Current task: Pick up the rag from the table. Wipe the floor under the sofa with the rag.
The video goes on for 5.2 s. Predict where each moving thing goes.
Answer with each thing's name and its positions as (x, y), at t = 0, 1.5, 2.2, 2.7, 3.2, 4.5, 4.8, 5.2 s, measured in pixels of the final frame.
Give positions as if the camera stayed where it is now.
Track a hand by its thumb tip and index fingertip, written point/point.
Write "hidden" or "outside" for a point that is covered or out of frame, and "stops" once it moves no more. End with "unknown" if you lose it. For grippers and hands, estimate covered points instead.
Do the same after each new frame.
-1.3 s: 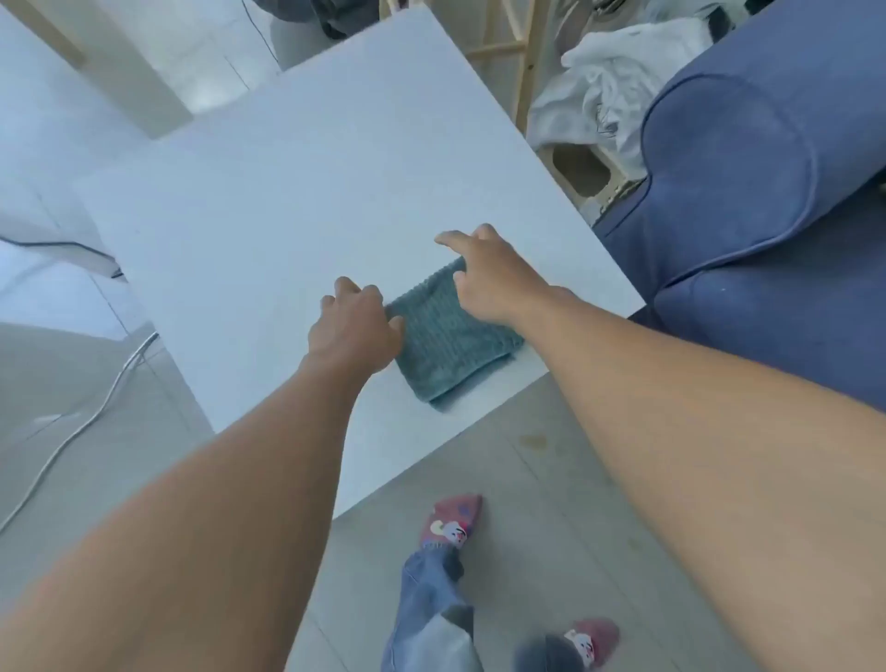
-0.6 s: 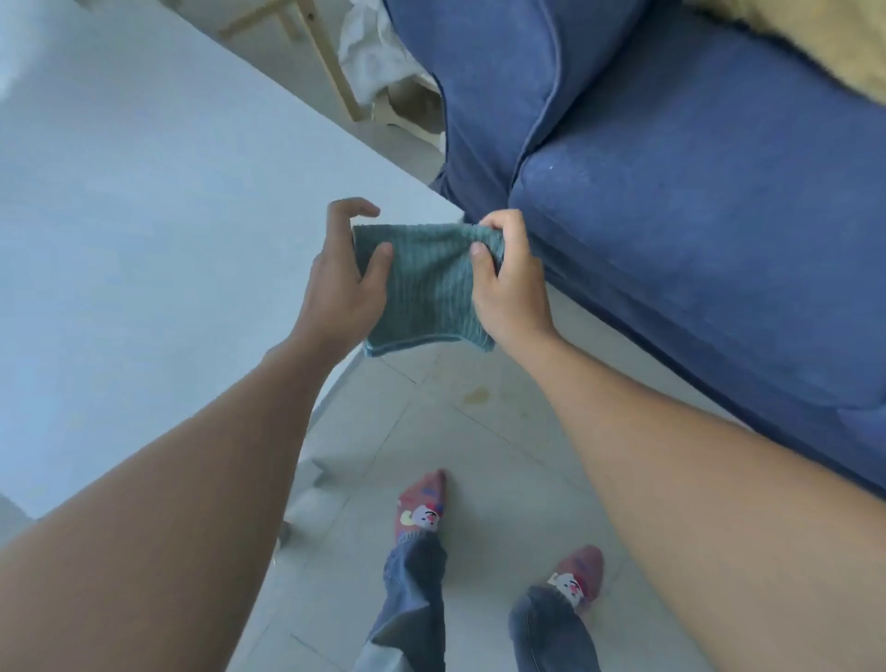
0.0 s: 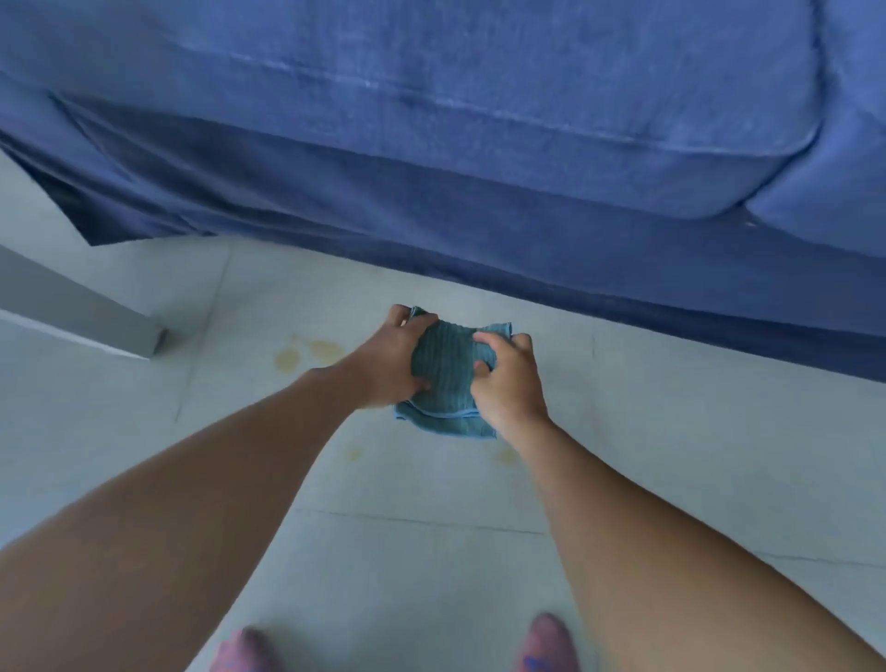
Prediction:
folded teal rag: (453, 374) (516, 411) (484, 417) (447, 345) (377, 302) (369, 482) (309, 503) (203, 467)
left hand: (428, 384)/(436, 315) (383, 356)/(401, 314) (302, 373)/(327, 329) (258, 427)/(303, 325) (255, 421)/(301, 322) (219, 430)/(267, 334) (190, 403)/(258, 350) (224, 379)/(259, 348)
right hand: (483, 361)/(473, 335) (488, 392)/(519, 369) (459, 400)/(487, 366) (421, 332)/(441, 297) (346, 295)/(358, 257) (329, 488)/(361, 436) (264, 525)/(284, 461) (147, 491)/(160, 428)

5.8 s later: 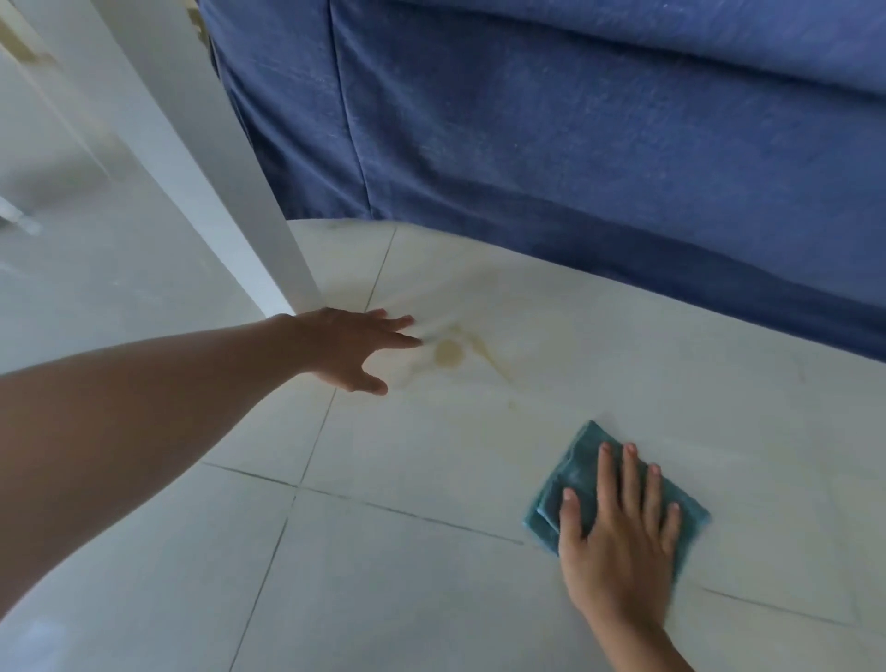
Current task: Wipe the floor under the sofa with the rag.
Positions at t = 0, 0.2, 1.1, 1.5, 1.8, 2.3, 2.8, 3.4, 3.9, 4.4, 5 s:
folded teal rag: (613, 515) (614, 523) (596, 578) (599, 572) (560, 432) (415, 341) (423, 453) (544, 454) (417, 397) (323, 491) (509, 437)
left hand: (385, 388)/(424, 336) (370, 408)/(420, 335) (365, 439)/(419, 355) (368, 445)/(417, 349) (374, 446)/(392, 324) (357, 437)/(348, 312) (346, 471)/(360, 348) (325, 436)/(390, 341) (300, 444)/(330, 334) (266, 400)/(323, 338) (383, 377)/(415, 337)
right hand: (567, 497)/(605, 456) (565, 501)/(608, 466) (544, 600)/(547, 512) (542, 534)/(592, 505) (514, 414)/(550, 371) (368, 347)/(380, 295) (370, 465)/(385, 400) (492, 443)/(531, 400) (366, 401)/(385, 344) (259, 521)/(269, 441) (462, 445)/(472, 384)

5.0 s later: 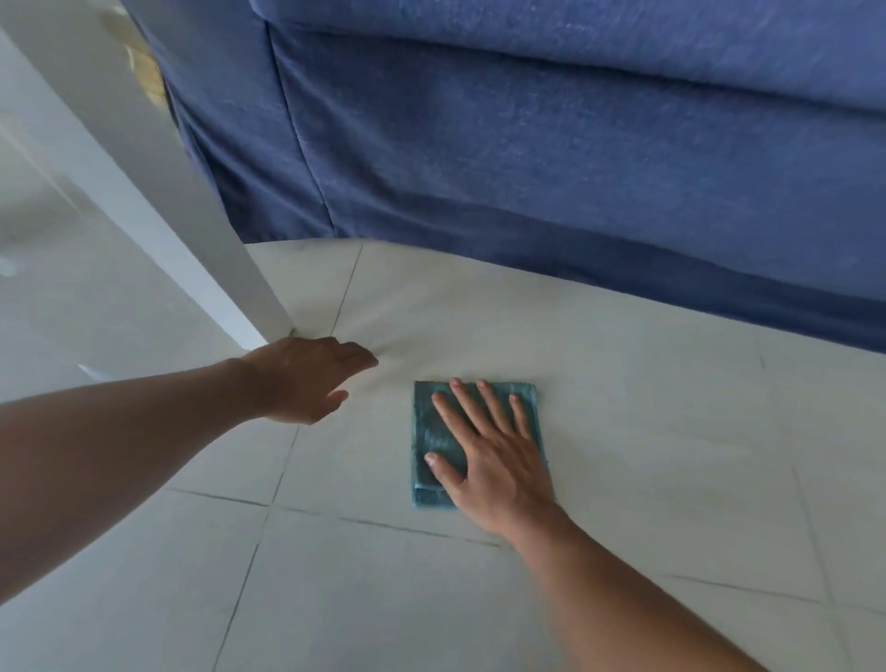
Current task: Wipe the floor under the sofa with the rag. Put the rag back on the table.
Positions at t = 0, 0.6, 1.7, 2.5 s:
folded teal rag: (479, 442) (596, 447) (545, 332) hidden
left hand: (350, 391)/(382, 350) (528, 392)/(543, 353) (501, 306)/(533, 263) unknown
right hand: (432, 453)/(440, 392) (635, 434)/(651, 411) (570, 330)/(557, 293) unknown

